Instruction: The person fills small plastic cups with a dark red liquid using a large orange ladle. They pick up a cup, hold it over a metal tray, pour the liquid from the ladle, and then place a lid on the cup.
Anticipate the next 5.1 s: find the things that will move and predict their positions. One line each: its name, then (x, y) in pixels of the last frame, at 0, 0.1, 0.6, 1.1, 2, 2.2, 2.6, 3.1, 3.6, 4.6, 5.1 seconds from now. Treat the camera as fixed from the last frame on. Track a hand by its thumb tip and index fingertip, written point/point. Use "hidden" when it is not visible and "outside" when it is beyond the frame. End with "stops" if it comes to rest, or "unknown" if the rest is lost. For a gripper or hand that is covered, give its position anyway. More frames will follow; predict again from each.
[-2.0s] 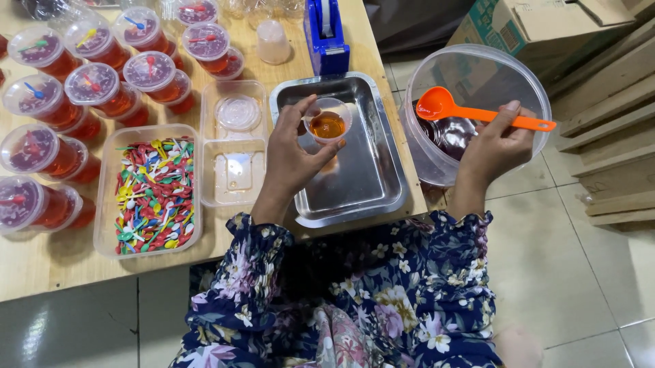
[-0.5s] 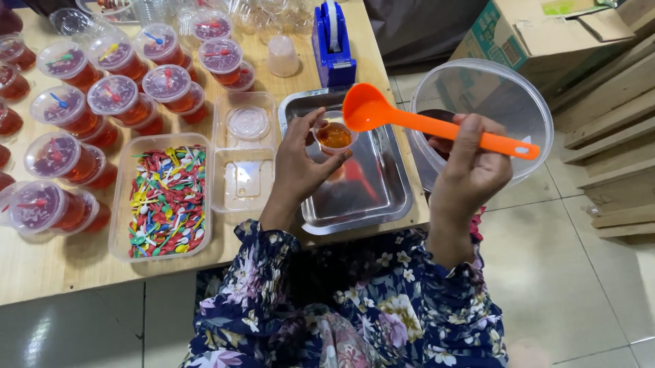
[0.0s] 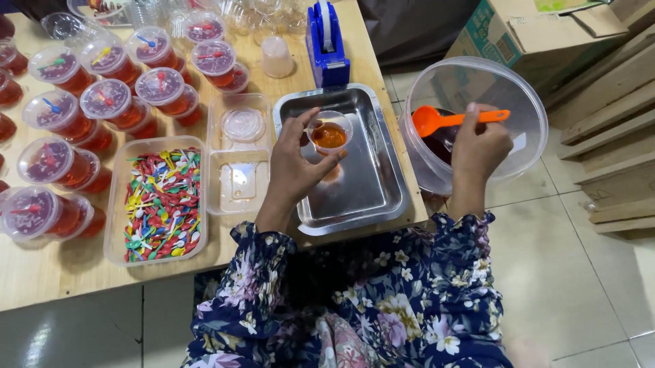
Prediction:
orange plastic ladle: (456, 120) (450, 126) (450, 129) (501, 110) (397, 132) (475, 106) (446, 125) (454, 127) (503, 113) (410, 130) (445, 125)
right hand: (471, 108)/(470, 112) (456, 115)/(457, 119) (458, 117)/(459, 124) (557, 98)/(526, 109) (422, 142)/(412, 138) (509, 112)/(500, 104) (457, 107)/(455, 115) (466, 110)/(465, 118) (549, 94)/(523, 108) (432, 144)/(426, 142) (451, 111)/(455, 115)

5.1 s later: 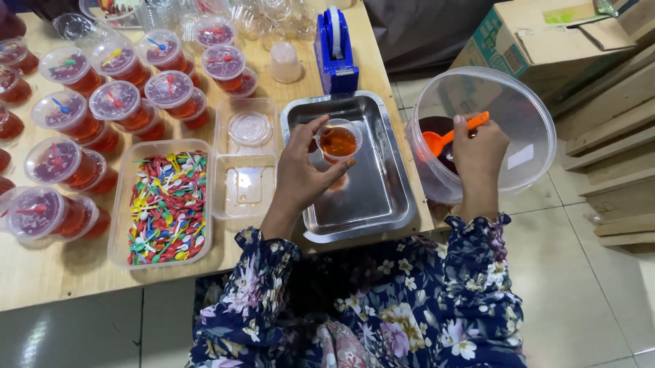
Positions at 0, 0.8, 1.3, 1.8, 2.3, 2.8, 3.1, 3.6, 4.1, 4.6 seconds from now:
small clear plastic cup: (339, 142) (338, 141) (338, 142) (337, 146) (339, 155) (337, 156) (328, 158) (317, 157) stops
orange plastic ladle: (452, 134) (511, 119) (432, 135) (416, 134) (415, 136) (367, 163) (348, 169) stops
left hand: (352, 165)/(326, 116) (352, 162)/(329, 116) (352, 161)/(329, 117) (353, 166)/(326, 118) (350, 173)/(333, 133) (352, 173)/(335, 131) (333, 145)/(318, 119) (221, 115)/(241, 105) (195, 117)/(214, 98) (187, 118)/(206, 96)
right hand: (459, 120)/(462, 125) (556, 100)/(534, 114) (471, 135)/(461, 138) (451, 137)/(445, 133) (432, 131)/(436, 136) (369, 189)/(381, 174) (377, 235)/(381, 183) (291, 153)/(287, 123) (239, 132)/(241, 111) (238, 140)/(238, 112)

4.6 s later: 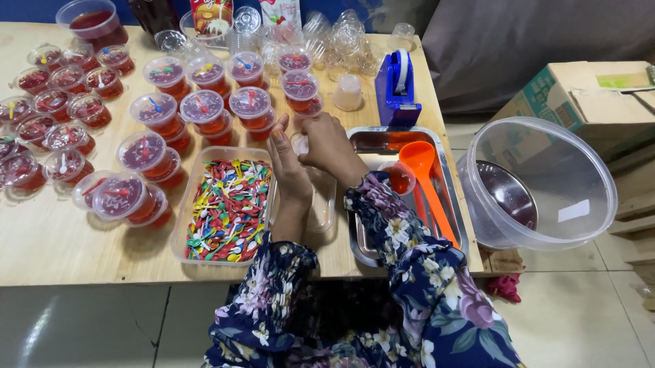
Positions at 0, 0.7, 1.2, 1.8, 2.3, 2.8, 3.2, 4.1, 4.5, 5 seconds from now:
clear round cup lid: (301, 144) (339, 125) (402, 179) (395, 181) (396, 183) (395, 181) (389, 172) (389, 169) (393, 170) (395, 170)
left hand: (272, 133)/(286, 117) (274, 135)/(287, 114) (385, 151)/(378, 131) (387, 166)/(391, 141) (385, 167)/(390, 146) (386, 170)/(396, 148) (381, 167)/(395, 146) (378, 166)/(392, 145) (388, 174)/(393, 146) (382, 166)/(389, 151)
right hand: (297, 159)/(302, 134) (331, 146)/(343, 111) (395, 198)/(400, 162) (388, 197)/(392, 167) (391, 200)/(395, 171) (407, 191)/(413, 178) (397, 172)/(402, 162) (397, 160)/(400, 153) (395, 157)/(398, 153) (402, 164)/(401, 156)

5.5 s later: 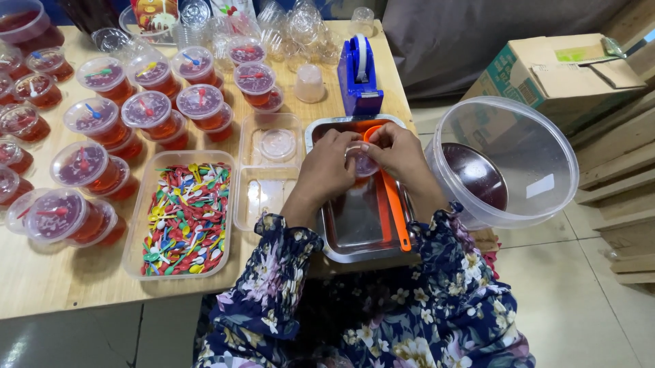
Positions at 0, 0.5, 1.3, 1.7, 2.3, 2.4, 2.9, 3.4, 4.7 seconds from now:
left hand: (353, 161)/(359, 138) (349, 155)/(352, 132) (357, 161)/(353, 124) stops

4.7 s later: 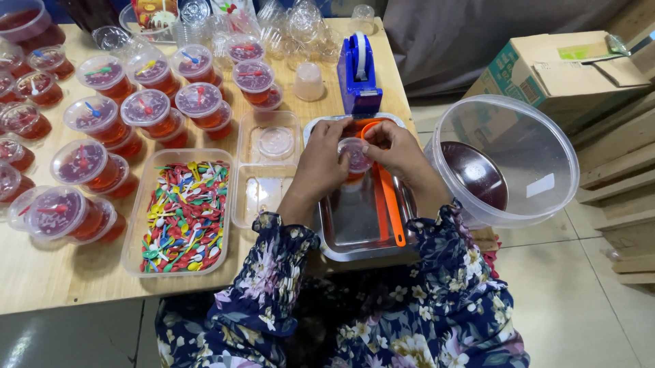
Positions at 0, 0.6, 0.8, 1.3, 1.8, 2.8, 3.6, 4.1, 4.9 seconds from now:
tiny plastic spoon: hidden hidden hidden hidden hidden (194, 168) (352, 150) stops
left hand: (347, 154)/(351, 118) (345, 152)/(350, 120) (347, 156)/(352, 120) (351, 146)/(343, 115) (169, 145)/(188, 132) (171, 178)/(169, 161) (342, 157)/(344, 154) (348, 146)/(348, 145) (358, 91)/(345, 91)
right hand: (359, 151)/(363, 139) (359, 149)/(363, 139) (359, 149)/(364, 139) (357, 143)/(361, 140) (288, 136)/(289, 127) (204, 184)/(209, 181) (355, 152)/(360, 158) (362, 143)/(361, 144) (366, 90)/(373, 94)

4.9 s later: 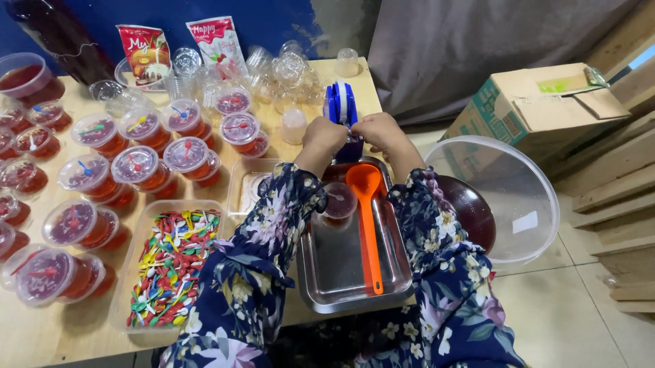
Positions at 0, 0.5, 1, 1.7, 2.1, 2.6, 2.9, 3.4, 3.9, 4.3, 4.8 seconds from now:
strip of clear tape: (350, 131) (354, 131) (355, 141) (355, 146) (357, 149) (342, 186) (331, 192) (330, 190) (330, 191) (337, 190) (337, 192)
left hand: (344, 134)/(332, 132) (343, 137)/(331, 132) (352, 144)/(333, 145) (347, 149)/(347, 152) (344, 150)/(338, 151) (340, 190)/(337, 190) (317, 202)/(317, 195) (325, 208)/(331, 203) (325, 212)/(331, 204) (319, 207)/(327, 191) (325, 196)/(331, 192)
right hand: (351, 134)/(358, 136) (353, 131)/(360, 134) (357, 144)/(361, 146) (363, 147)/(359, 149) (364, 150)/(363, 149) (343, 192)/(342, 184) (341, 192)/(339, 188) (339, 189)/(336, 188) (333, 191)/(340, 185) (347, 185)/(351, 179) (340, 192)/(346, 190)

